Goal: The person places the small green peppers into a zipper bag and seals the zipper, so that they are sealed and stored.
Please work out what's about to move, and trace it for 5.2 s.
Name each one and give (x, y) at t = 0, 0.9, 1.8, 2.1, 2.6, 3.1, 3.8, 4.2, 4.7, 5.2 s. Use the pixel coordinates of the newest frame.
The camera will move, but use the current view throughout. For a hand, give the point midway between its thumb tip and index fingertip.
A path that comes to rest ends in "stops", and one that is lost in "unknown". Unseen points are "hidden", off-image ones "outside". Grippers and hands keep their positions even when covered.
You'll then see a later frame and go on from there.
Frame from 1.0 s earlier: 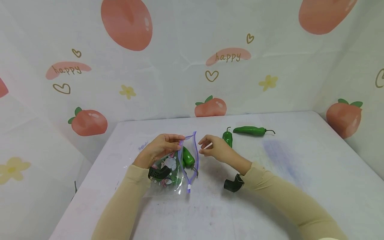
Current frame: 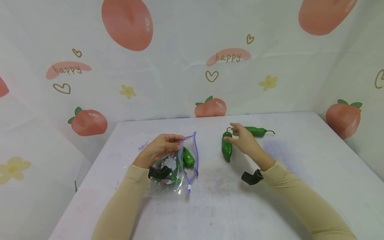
small green pepper: (227, 146) (224, 146) (223, 148) (223, 148) (226, 147) (226, 151) (224, 160) (221, 162) (218, 168) (214, 169)
right hand: (226, 131) (223, 141) (222, 148) (223, 148) (226, 147) (226, 151) (224, 160) (221, 163) (218, 168) (213, 170)

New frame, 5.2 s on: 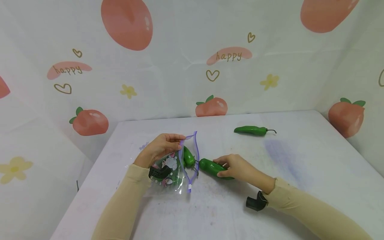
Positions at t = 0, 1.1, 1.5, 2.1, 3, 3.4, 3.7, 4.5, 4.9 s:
small green pepper: (215, 169) (205, 165) (202, 164) (198, 162) (192, 160) (190, 161) (189, 162) stops
right hand: (214, 170) (205, 167) (203, 167) (200, 166) (191, 161) (190, 162) (190, 163) (190, 170) (191, 169)

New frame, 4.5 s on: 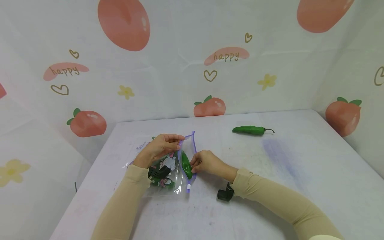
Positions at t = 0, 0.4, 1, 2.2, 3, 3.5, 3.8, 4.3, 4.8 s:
right hand: (189, 171) (190, 169) (199, 154) (238, 124) (247, 125) (249, 130) (248, 131) (247, 133) (245, 135)

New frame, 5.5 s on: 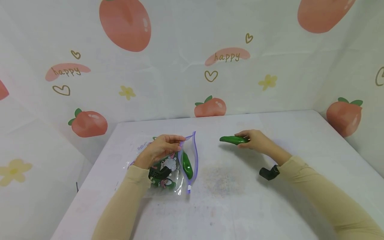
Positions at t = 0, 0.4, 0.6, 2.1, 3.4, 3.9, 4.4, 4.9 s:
small green pepper: (236, 140) (230, 143) (227, 146) (211, 158) (203, 166) (197, 160) (192, 158) (188, 157)
right hand: (236, 142) (230, 145) (227, 147) (210, 161) (203, 169) (201, 163) (197, 164) (190, 162)

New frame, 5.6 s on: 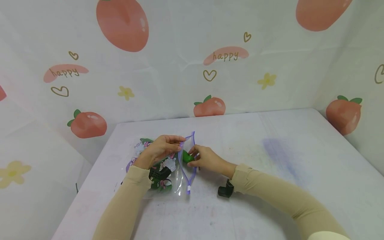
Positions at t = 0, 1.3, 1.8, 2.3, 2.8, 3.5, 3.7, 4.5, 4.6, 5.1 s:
right hand: (186, 161) (189, 163) (194, 171) (194, 172) (190, 169) (191, 166) (190, 162) (193, 187) (192, 191) (186, 192)

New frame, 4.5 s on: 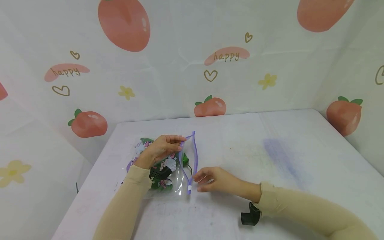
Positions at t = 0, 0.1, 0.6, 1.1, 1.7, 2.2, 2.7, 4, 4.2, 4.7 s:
left hand: (182, 145) (182, 145) (182, 145) (180, 159) (187, 215) (187, 198) (185, 196) (187, 195) (186, 197) (189, 198)
right hand: (193, 187) (193, 191) (187, 192) (189, 189) (189, 188) (188, 188) (187, 187) (192, 160) (193, 154) (198, 139)

